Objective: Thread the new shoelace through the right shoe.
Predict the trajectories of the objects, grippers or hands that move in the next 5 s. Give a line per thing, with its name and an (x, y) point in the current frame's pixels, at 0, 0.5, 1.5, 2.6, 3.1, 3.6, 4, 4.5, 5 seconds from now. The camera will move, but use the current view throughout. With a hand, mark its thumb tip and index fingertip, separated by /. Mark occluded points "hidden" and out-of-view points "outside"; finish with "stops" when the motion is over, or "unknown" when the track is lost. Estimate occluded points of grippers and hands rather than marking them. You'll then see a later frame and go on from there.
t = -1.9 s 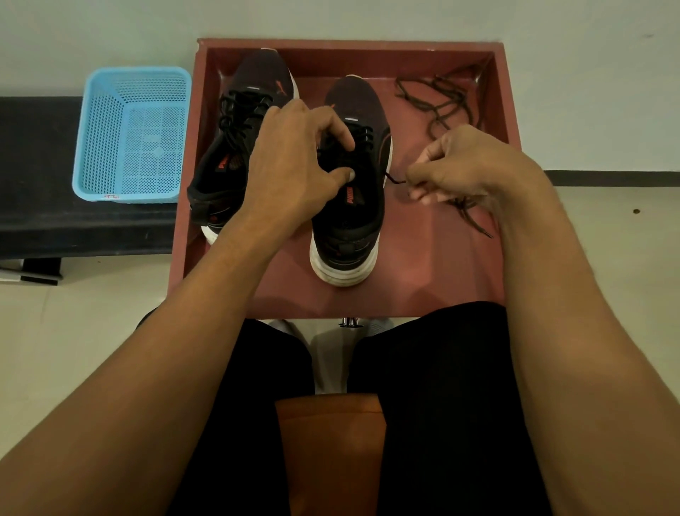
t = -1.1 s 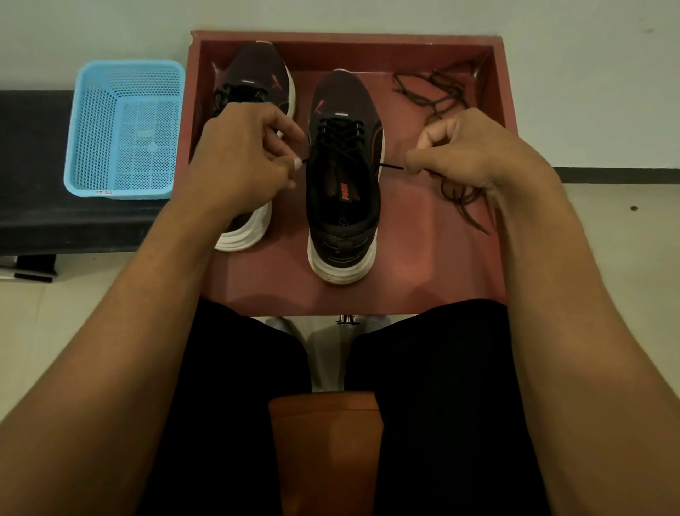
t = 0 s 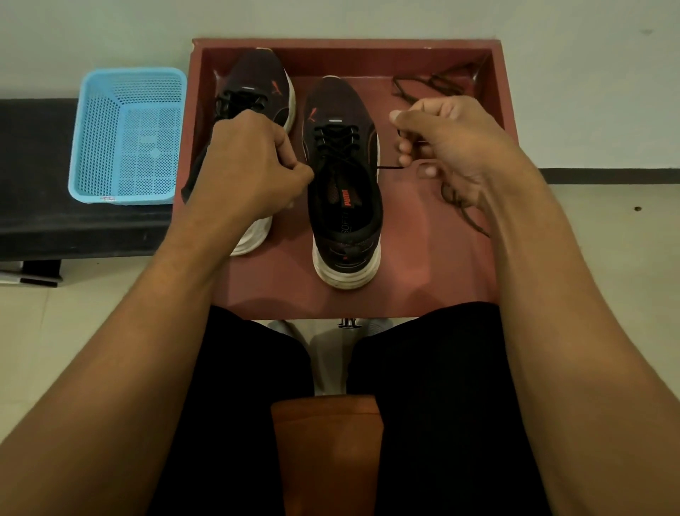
black shoelace: (342, 145) (344, 140) (339, 118) (342, 150) (342, 150) (344, 137) stops
left hand: (296, 164)/(295, 176) (317, 117)/(305, 148) (355, 150)/(335, 136) (289, 128)/(307, 135) (324, 153)/(316, 155) (317, 136)/(324, 152) (332, 132)/(331, 144) (333, 134)/(347, 141) (341, 149)/(339, 140)
right hand: (392, 118)/(405, 134) (374, 119)/(376, 116) (344, 111)/(342, 142) (401, 118)/(404, 128) (365, 164)/(372, 164) (365, 139)/(361, 151) (361, 131)/(369, 134) (357, 140)/(352, 141) (357, 137)/(350, 131)

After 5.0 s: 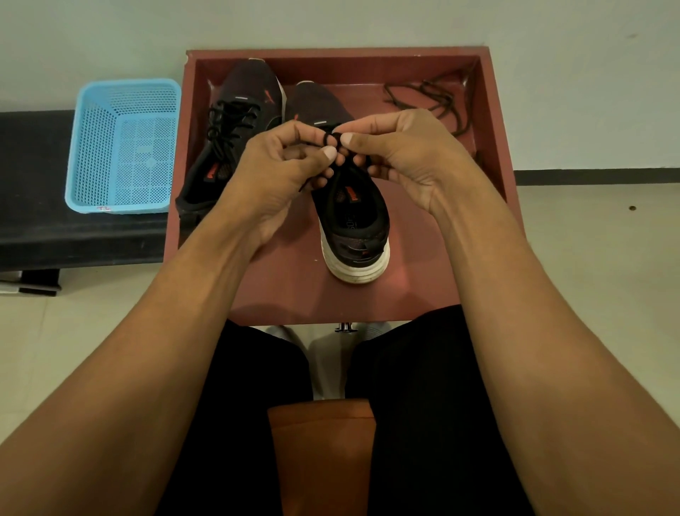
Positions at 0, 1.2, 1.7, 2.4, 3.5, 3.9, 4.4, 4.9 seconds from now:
black shoelace: (336, 143) (329, 143) (325, 142) (329, 150) (331, 159) stops
left hand: (332, 157)/(329, 148) (341, 157)/(325, 160) (324, 152)/(318, 140) (320, 158)/(330, 143) (339, 172)/(328, 155) (339, 167)/(332, 149) (336, 161)/(336, 157) (326, 151)/(339, 157)
right hand: (347, 144)/(341, 138) (344, 147)/(339, 139) (342, 147)/(346, 134) (343, 150)/(345, 130) (337, 162)/(343, 127) (341, 155)/(343, 130) (339, 161)/(348, 146) (339, 161)/(346, 150)

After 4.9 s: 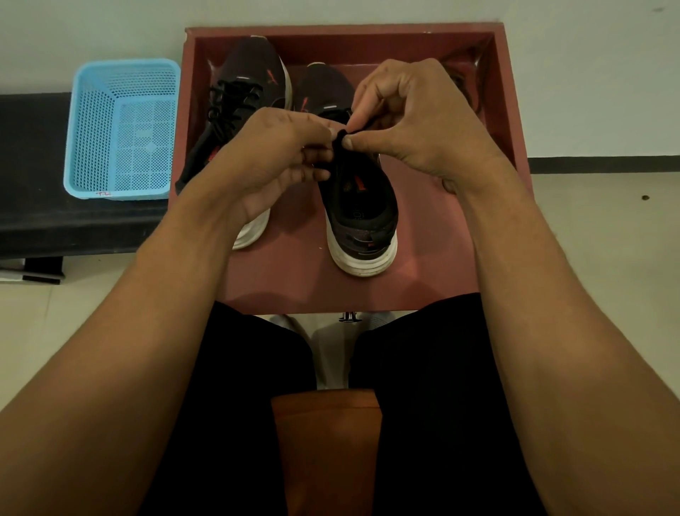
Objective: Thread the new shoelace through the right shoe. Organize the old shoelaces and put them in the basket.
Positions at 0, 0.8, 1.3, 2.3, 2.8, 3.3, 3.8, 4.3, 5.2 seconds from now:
black sneaker with white sole: (352, 176) (352, 176) (352, 176) (320, 149) (313, 135) (329, 188) stops
black shoelace: (340, 136) (339, 141) (337, 141) (304, 95) stops
brown shoelace: hidden (462, 194) (462, 194) (462, 194) (462, 194) (462, 194) (462, 194) (470, 186) (430, 135)
left hand: (332, 133)/(345, 139) (317, 132)/(321, 159) (316, 129)/(319, 146) (300, 153)/(292, 129) (291, 139)/(287, 119) (324, 106)/(303, 49) (413, 107)/(410, 55) (443, 192)/(446, 169) (425, 103)/(442, 79)
right hand: (346, 144)/(353, 132) (367, 158)/(374, 153) (367, 163)/(374, 153) (337, 170)/(346, 133) (323, 150)/(335, 120) (367, 111)/(385, 95) (488, 109)/(491, 91) (460, 166)/(449, 145) (445, 99)/(447, 86)

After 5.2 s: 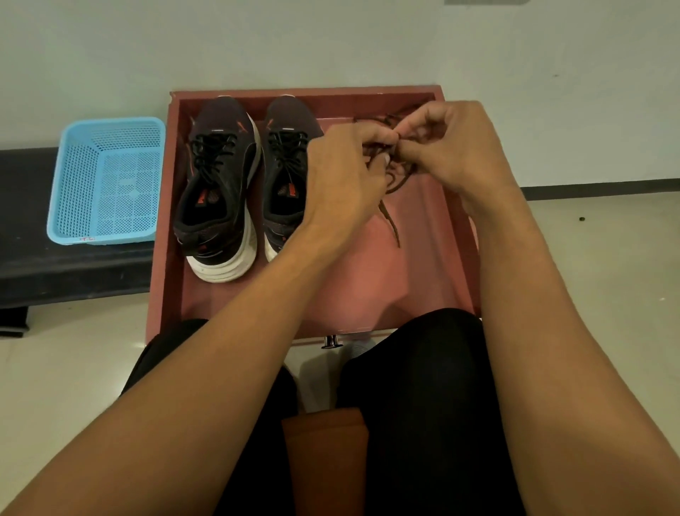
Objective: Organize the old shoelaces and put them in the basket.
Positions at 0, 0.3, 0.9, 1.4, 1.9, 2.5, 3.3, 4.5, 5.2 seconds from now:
brown shoelace: (386, 176) (356, 127) (351, 160) (353, 169) (346, 170) (344, 171) (337, 149) (320, 142) (349, 167)
left hand: (380, 150)/(392, 132) (348, 96)/(342, 76) (344, 91)/(347, 107) (333, 72)/(370, 133) (329, 90)/(353, 127) (322, 79)/(351, 88) (302, 69)/(334, 78) (295, 116)/(304, 70) (310, 84)/(330, 134)
right hand: (396, 147)/(397, 137) (366, 90)/(374, 89) (387, 75)/(388, 72) (408, 64)/(407, 60) (378, 79)/(375, 74) (351, 134)/(331, 125) (318, 154)/(314, 156) (315, 115)/(317, 155) (352, 122)/(375, 164)

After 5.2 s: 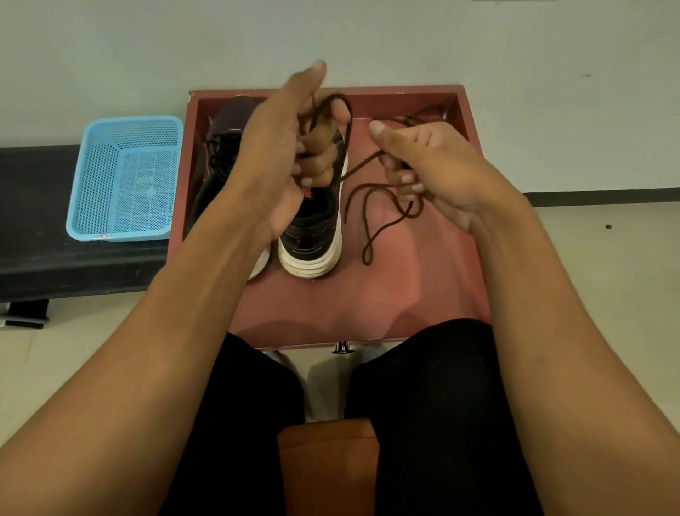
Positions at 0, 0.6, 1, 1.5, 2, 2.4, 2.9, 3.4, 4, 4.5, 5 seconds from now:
brown shoelace: (370, 170) (358, 148) (329, 170) (381, 175) (350, 141) (375, 140) (382, 158) (361, 130) (368, 166) (345, 162) (265, 150)
left hand: (330, 83)/(350, 134) (302, 77)/(354, 118) (285, 67)/(345, 89) (359, 97)/(401, 177) (290, 59)/(372, 104) (297, 44)/(415, 117) (328, 70)/(412, 158) (268, 44)/(395, 99) (341, 80)/(399, 161) (348, 104)/(370, 131) (259, 83)/(271, 125)
right hand: (373, 123)/(395, 167) (350, 121)/(342, 166) (339, 177)/(357, 213) (409, 94)/(417, 139) (359, 151)/(358, 196) (374, 188)/(379, 214) (426, 80)/(429, 132) (367, 186)/(369, 216) (393, 103)/(391, 135) (345, 133)/(356, 142) (280, 93)/(263, 82)

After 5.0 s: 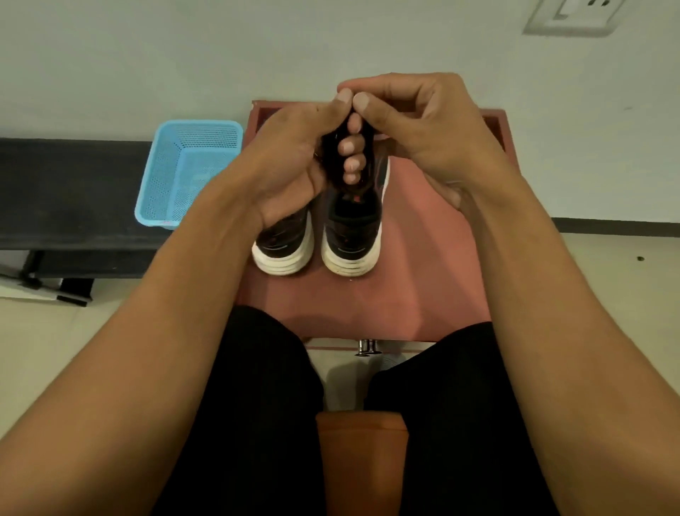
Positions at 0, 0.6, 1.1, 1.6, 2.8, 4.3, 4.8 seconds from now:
brown shoelace: (346, 154) (165, 181) (172, 200) (178, 203) (187, 206) stops
brown shoelace: (457, 160) (457, 160) (457, 160) (457, 160) (457, 160) (471, 189) (475, 179)
left hand: (339, 98)/(346, 134) (154, 155)/(161, 155) (159, 172)/(168, 172) (145, 168)/(162, 163) (426, 139)/(436, 128) (465, 132)/(458, 157) (446, 104)/(470, 146)
right hand: (354, 108)/(339, 97) (168, 160)/(169, 153) (183, 184)/(190, 166) (185, 182)/(190, 159) (492, 134)/(481, 123) (484, 176)/(479, 161) (471, 121)/(468, 114)

